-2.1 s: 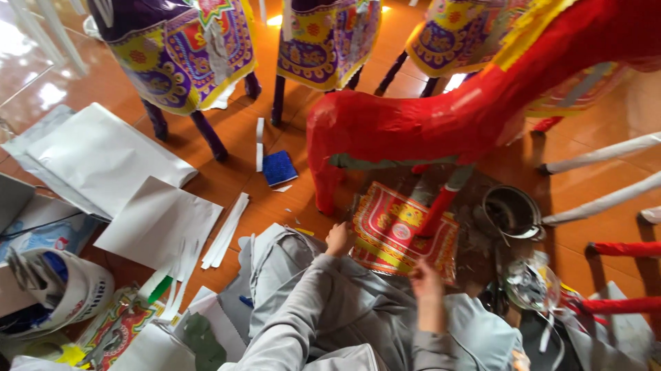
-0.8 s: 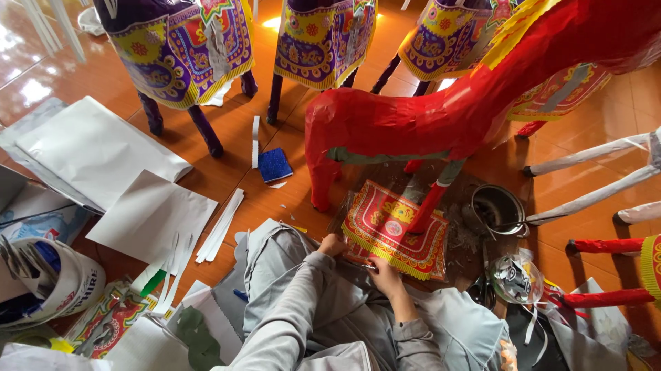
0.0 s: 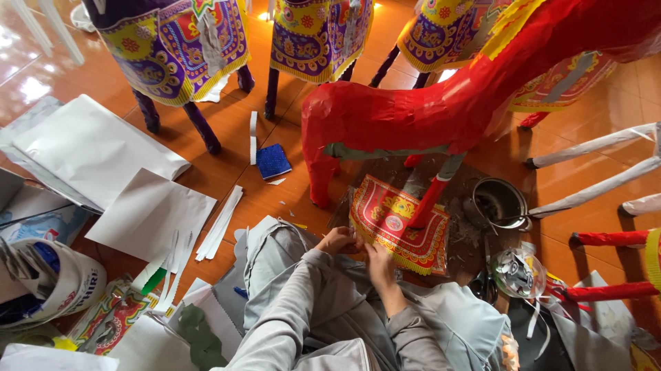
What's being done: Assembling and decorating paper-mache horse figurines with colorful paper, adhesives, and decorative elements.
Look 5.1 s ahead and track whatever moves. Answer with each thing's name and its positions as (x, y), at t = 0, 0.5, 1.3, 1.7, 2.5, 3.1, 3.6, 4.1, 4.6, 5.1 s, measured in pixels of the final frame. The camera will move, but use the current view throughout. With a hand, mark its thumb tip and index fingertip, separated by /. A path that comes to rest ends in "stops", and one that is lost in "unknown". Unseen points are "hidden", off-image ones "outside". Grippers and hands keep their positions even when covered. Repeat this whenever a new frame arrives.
red and gold fringed paper saddle panel: (393, 223) (397, 222) (399, 222) (396, 229) (399, 228) (383, 232) (371, 224) (370, 215) stops
thin glue stick: (486, 223) (486, 223) (486, 223) hidden hidden hidden (488, 209) (495, 216) (486, 222) (447, 219)
left hand: (361, 235)/(362, 233) (363, 239)/(362, 236) (362, 229)/(363, 230) (354, 247)/(357, 247) (360, 252)/(369, 239) (344, 211)/(345, 217) (328, 217)/(328, 209) (328, 213)/(330, 206) (344, 216)/(337, 205) (343, 213)/(340, 204)
right hand: (368, 247)/(365, 241) (376, 248)/(376, 246) (363, 246)/(368, 235) (372, 249)/(373, 249) (362, 237)/(375, 227) (356, 249)/(353, 243) (483, 227)/(497, 217) (506, 217)/(507, 216) (498, 251)/(491, 249) (442, 295)/(436, 286)

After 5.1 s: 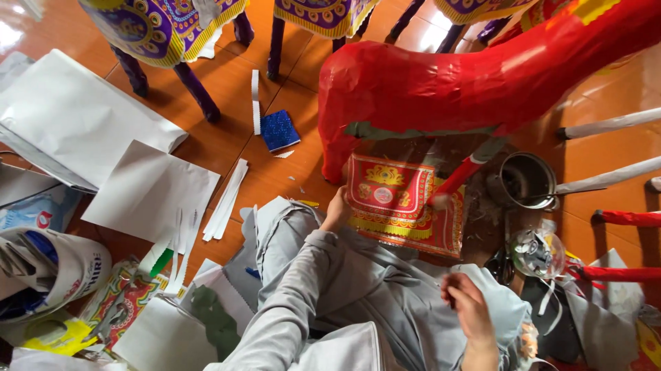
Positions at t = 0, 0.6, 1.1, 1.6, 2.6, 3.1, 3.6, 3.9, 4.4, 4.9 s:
thin glue stick: (463, 205) (411, 202) (398, 220) (403, 186) (480, 201) (519, 209) (509, 207) hidden hidden hidden
gray scalloped paper cutout: (248, 223) (248, 223) (248, 223) (248, 223) (248, 223) (248, 223) (248, 223) (248, 223) (248, 223) (246, 202)
left hand: (351, 194)/(347, 184) (353, 209)/(344, 192) (353, 210)/(347, 192) (348, 207)/(345, 197) (348, 196)/(339, 190) (348, 194)/(334, 186) (345, 187)/(338, 177) (256, 193)/(258, 189) (214, 235)/(215, 232) (257, 212)/(247, 216)
right hand: (455, 286)/(449, 276) (435, 226)/(430, 216) (420, 246)/(414, 236) (408, 210)/(408, 203) (455, 249)/(457, 240) (509, 223)/(523, 217) (512, 230)/(526, 226) (516, 227)/(525, 223) (506, 214)/(507, 210) (503, 217)/(504, 214)

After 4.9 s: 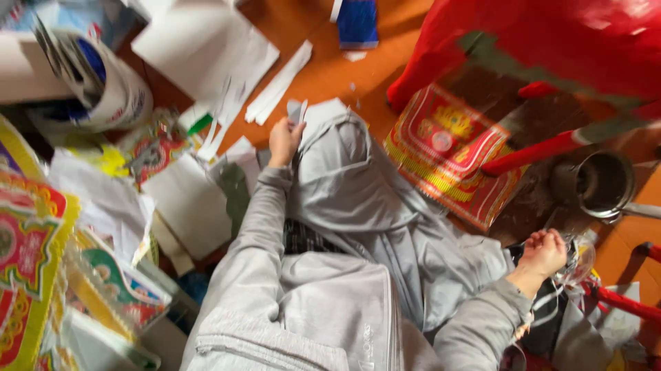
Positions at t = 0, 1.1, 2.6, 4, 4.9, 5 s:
red and gold fringed paper saddle panel: (442, 141) (442, 141) (442, 141) (442, 141) (442, 159) (441, 159)
gray scalloped paper cutout: (296, 111) (402, 180) (423, 179) (429, 180) (433, 163) (434, 161)
left hand: (304, 125)/(293, 126) (407, 177)/(406, 169) (425, 176)/(433, 152) (441, 168)/(453, 154) (392, 152)/(394, 135) (392, 150)/(388, 132)
right hand: (552, 230)/(554, 227) (464, 193)/(459, 175) (429, 194)/(438, 186) (440, 183)/(456, 174) (419, 189)/(419, 194) (421, 188)/(418, 191)

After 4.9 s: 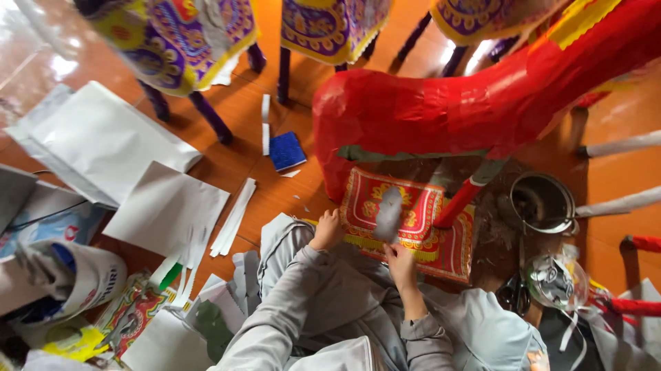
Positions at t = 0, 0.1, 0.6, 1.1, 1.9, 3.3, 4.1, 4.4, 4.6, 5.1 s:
red and gold fringed paper saddle panel: (389, 213) (389, 213) (383, 220) (394, 224) (350, 273) (414, 180) (409, 177) (410, 175) (408, 175) (404, 174)
gray scalloped paper cutout: (388, 214) (389, 213) (383, 219) (395, 219) hidden (415, 183) (412, 179) (391, 176) stops
left hand: (348, 221)/(343, 206) (347, 219)/(338, 204) (354, 222)/(353, 210) (360, 222)/(367, 215) (357, 235)/(363, 243) (332, 144)/(323, 146) (343, 136)/(343, 121) (458, 135)/(436, 82) (452, 132)/(429, 89) (445, 128)/(422, 93)
right hand: (385, 244)/(387, 248) (386, 242)/(385, 245) (376, 245)/(382, 237) (390, 248)/(389, 236) (380, 281)/(389, 239) (511, 165)/(511, 179) (501, 157)/(510, 169) (496, 158)/(504, 169) (508, 158)/(528, 149) (482, 151)/(557, 99)

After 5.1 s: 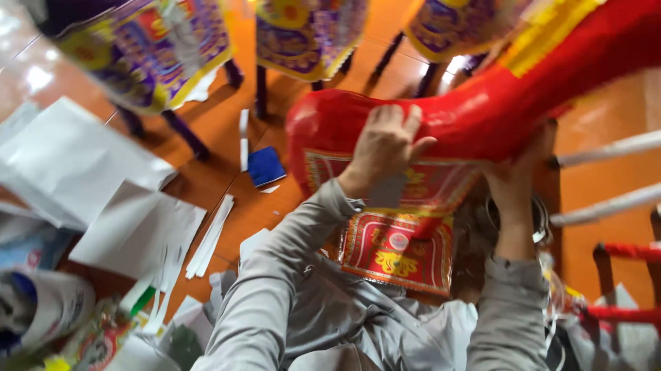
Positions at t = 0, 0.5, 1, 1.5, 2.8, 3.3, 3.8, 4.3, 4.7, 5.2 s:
red and gold fringed paper saddle panel: (398, 183) (397, 181) (401, 178) (379, 157) stops
left hand: (436, 140)/(413, 107) (426, 130)/(411, 105) (427, 128)/(419, 88) (391, 77)/(384, 48) (308, 135)/(300, 120) unknown
right hand: (469, 162)/(533, 114) (475, 155)/(542, 114) (513, 156)/(564, 136) (444, 272)/(441, 264) (441, 270)/(446, 263) (438, 267)/(442, 260) (442, 255)/(451, 246) (445, 254)/(452, 242) (444, 247)/(454, 238) (444, 244)/(451, 236)

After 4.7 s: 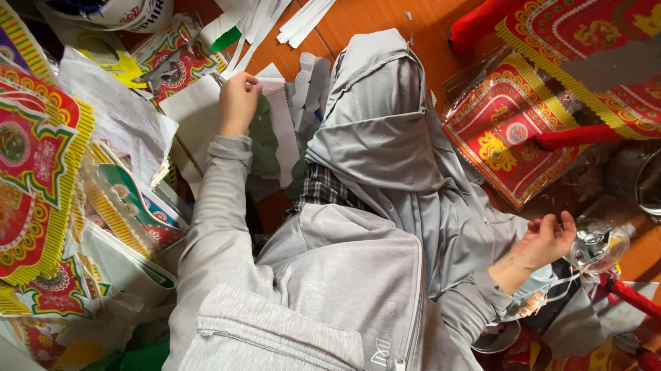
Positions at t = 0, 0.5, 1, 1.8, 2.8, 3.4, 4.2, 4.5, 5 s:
red paper strip with pale back: (283, 124) (283, 128) (273, 128) (369, 151) (403, 183) (406, 185) (417, 192) (415, 191) (413, 188)
left hand: (261, 87)/(257, 81) (268, 101)/(269, 98) (246, 88)/(252, 80) (335, 108)/(349, 99) (335, 151)/(347, 149) (419, 188)/(413, 190) (428, 191)/(425, 192) (426, 183)/(421, 191) (420, 186)/(412, 187)
right hand: (549, 214)/(567, 212) (548, 209)/(563, 207) (539, 196)/(553, 191) (382, 177)/(393, 144) (466, 203)/(463, 203) (491, 205)/(494, 165) (446, 178)/(440, 176) stops

